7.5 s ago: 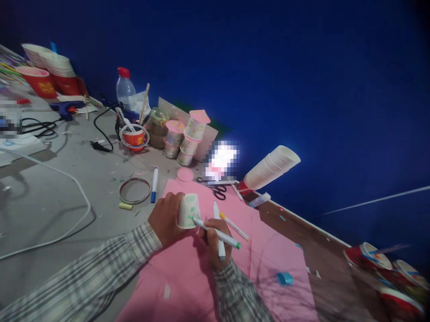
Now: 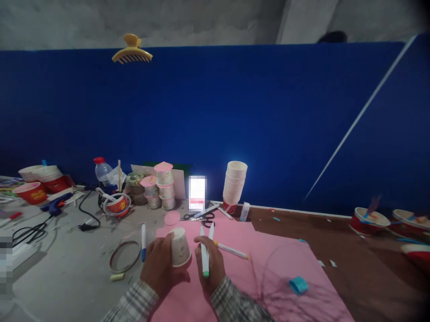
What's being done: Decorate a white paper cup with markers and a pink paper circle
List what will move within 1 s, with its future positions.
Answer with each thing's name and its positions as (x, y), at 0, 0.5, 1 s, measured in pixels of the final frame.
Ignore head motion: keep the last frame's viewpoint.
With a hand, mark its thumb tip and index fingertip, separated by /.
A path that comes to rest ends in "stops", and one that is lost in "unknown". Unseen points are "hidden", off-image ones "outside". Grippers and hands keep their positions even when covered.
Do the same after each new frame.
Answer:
green marker: (204, 253) (207, 257) (209, 261)
grey marker: (211, 235) (210, 242) (210, 250)
left hand: (188, 275)/(174, 233) (146, 244)/(150, 228) (159, 251)/(166, 233)

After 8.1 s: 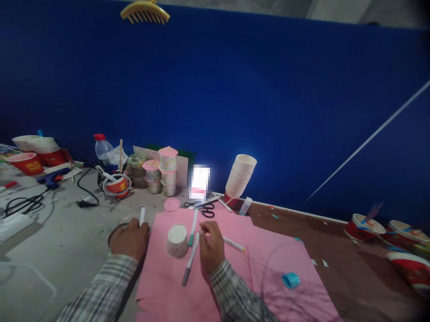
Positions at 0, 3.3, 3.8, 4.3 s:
yellow marker: (231, 242) (213, 241) stops
left hand: (148, 234)/(146, 227) (174, 244)/(180, 223) (174, 246)/(180, 222) (175, 249)/(182, 223)
right hand: (203, 231)/(199, 226) (209, 228)/(210, 224) (209, 219)/(209, 222) (210, 215)/(212, 220)

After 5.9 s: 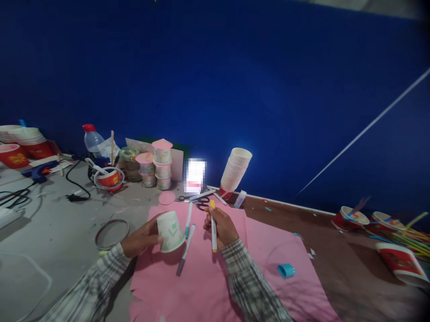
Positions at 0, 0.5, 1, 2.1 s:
yellow marker: (214, 226) (206, 218) (212, 229) (212, 229)
right hand: (209, 207)/(206, 209) (204, 216)/(204, 212) (214, 211)/(213, 205) (166, 200)/(162, 190)

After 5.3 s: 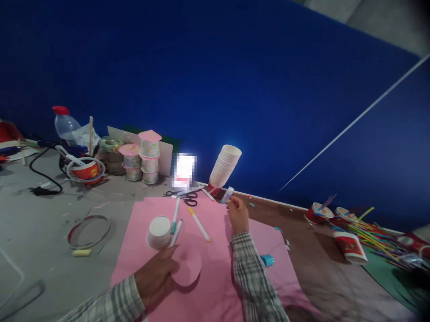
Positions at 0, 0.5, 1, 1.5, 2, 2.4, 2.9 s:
pink paper circle: (186, 265) (187, 264) (188, 263) (182, 260) (180, 258) (179, 254) (174, 258)
glue stick: (227, 195) (227, 195) (225, 196) (213, 239) (197, 247) (196, 252) (192, 258)
right hand: (229, 198)/(229, 198) (224, 195)/(227, 194) (224, 203)/(227, 200) (224, 231)/(217, 227) (195, 248)/(195, 245) (193, 255)/(192, 249) (190, 266)/(189, 250)

